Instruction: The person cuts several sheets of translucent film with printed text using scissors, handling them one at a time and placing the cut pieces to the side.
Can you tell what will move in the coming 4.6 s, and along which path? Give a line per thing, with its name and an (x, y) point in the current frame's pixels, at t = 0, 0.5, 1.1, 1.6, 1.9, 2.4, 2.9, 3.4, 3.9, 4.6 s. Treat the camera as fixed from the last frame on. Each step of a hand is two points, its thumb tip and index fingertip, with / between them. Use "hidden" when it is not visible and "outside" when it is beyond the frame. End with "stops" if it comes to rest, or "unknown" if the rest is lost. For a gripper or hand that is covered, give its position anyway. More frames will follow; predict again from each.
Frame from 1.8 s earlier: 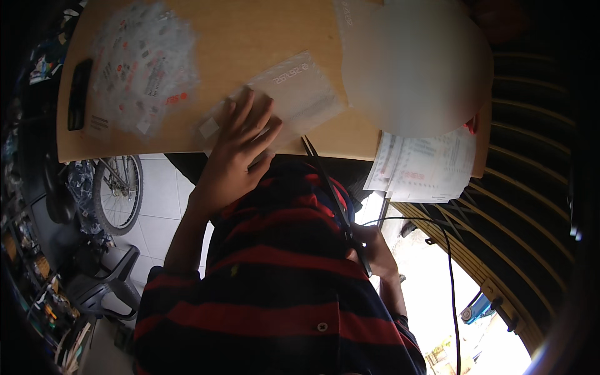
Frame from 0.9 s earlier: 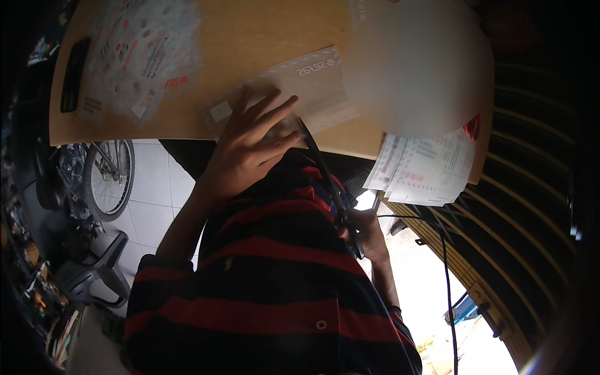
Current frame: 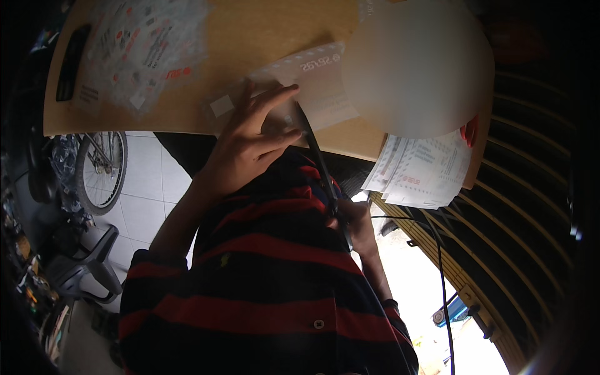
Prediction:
large black scissors: (328, 181) (327, 169) (318, 140) (298, 129) (312, 137) (360, 148) (370, 151) (383, 171) (353, 196) (349, 193)
translucent printed film sheet: (283, 95) (283, 94) (284, 93) (276, 88) (270, 85) (276, 133) (142, 29) (148, 33) stops
translucent printed film sheet: (368, 13) (368, 13) (368, 13) (368, 13) (368, 13) (368, 13) (368, 13) (376, 69) (307, 44) (315, 55)
left hand: (289, 142)/(302, 133) (286, 144)/(296, 137) (284, 143)/(295, 136) (271, 147)/(281, 143) (254, 112)/(264, 101) (277, 152)/(301, 143) (138, 27)/(117, 7) (342, 93)/(338, 67) (325, 141)/(326, 94) (325, 122)/(334, 95)
right hand: (321, 223)/(331, 217) (325, 212)/(332, 210) (314, 182)/(325, 188) (294, 163)/(303, 174) (317, 182)/(312, 184) (358, 190)/(344, 196) (370, 190)/(350, 195) (375, 226)/(355, 202) (345, 242)/(343, 229) (344, 242)/(339, 226)

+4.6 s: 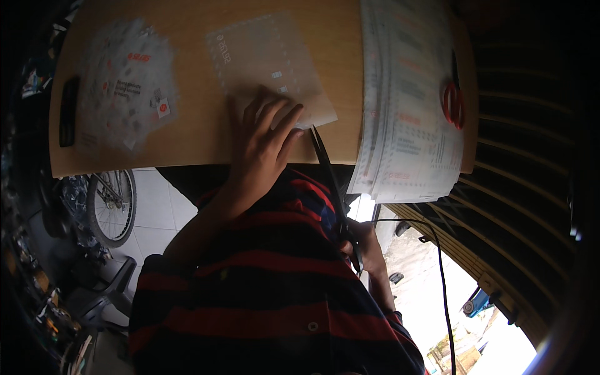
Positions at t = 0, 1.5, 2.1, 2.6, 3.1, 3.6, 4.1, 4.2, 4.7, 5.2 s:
large black scissors: (337, 199) (339, 188) (334, 165) (331, 144) (326, 122) (321, 97) (311, 55) (320, 55) (325, 179) (317, 186)
translucent printed film sheet: (270, 75) (265, 75) (263, 76) (263, 75) (266, 79) (264, 80) (262, 79) (249, 81) (231, 81) (242, 87)
left hand: (299, 135)/(299, 107) (303, 140)/(304, 130) (303, 135)/(305, 128) (303, 136)/(305, 129) (302, 145)/(305, 129) (306, 142)/(303, 134) (304, 141)/(299, 139) (291, 149)/(279, 152) (246, 132)/(241, 108) (254, 133)/(252, 114)
right hand: (337, 247)/(335, 233) (333, 228)/(336, 230) (326, 203)/(337, 214) (325, 177)/(338, 194) (325, 150)/(326, 173) (319, 120)/(329, 150) (310, 65)/(318, 102) (318, 65)/(323, 98) (340, 230)/(330, 221) (321, 234)/(322, 222)

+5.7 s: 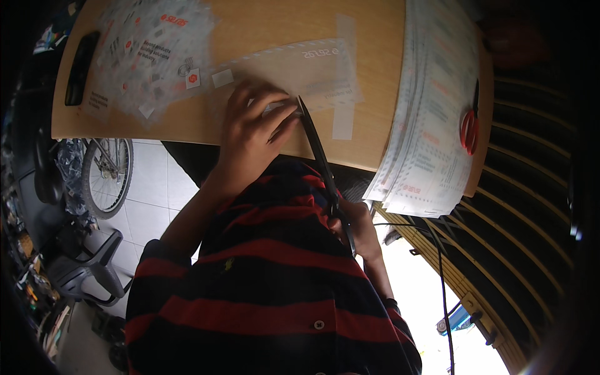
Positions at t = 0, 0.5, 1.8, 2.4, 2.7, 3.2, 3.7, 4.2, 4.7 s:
large black scissors: (328, 178) (331, 175) (324, 158) (322, 151) (319, 142) (319, 136) (316, 123) (409, 119) (421, 111)
translucent printed film sheet: (283, 82) (284, 83) (283, 83) (282, 83) (282, 83) (282, 82) (285, 82) (298, 83) (280, 90)
narrow translucent film strip: (345, 79) (345, 79) (345, 79) (345, 79) (345, 79) (345, 79) (345, 79) (348, 87) (322, 137)
left hand: (289, 118)/(293, 105) (292, 121)/(295, 112) (298, 117)/(297, 109) (297, 117)/(295, 111) (296, 116)/(294, 111) (294, 116)/(294, 111) (290, 119)/(292, 114) (317, 155)/(336, 104) (253, 112)/(260, 95)
right hand: (328, 226)/(327, 216) (328, 219)/(331, 220) (309, 199)/(319, 196) (307, 191)/(324, 194) (305, 183)/(324, 187) (305, 177)/(327, 183) (302, 160)/(324, 171) (398, 145)/(413, 155) (424, 135)/(433, 139)

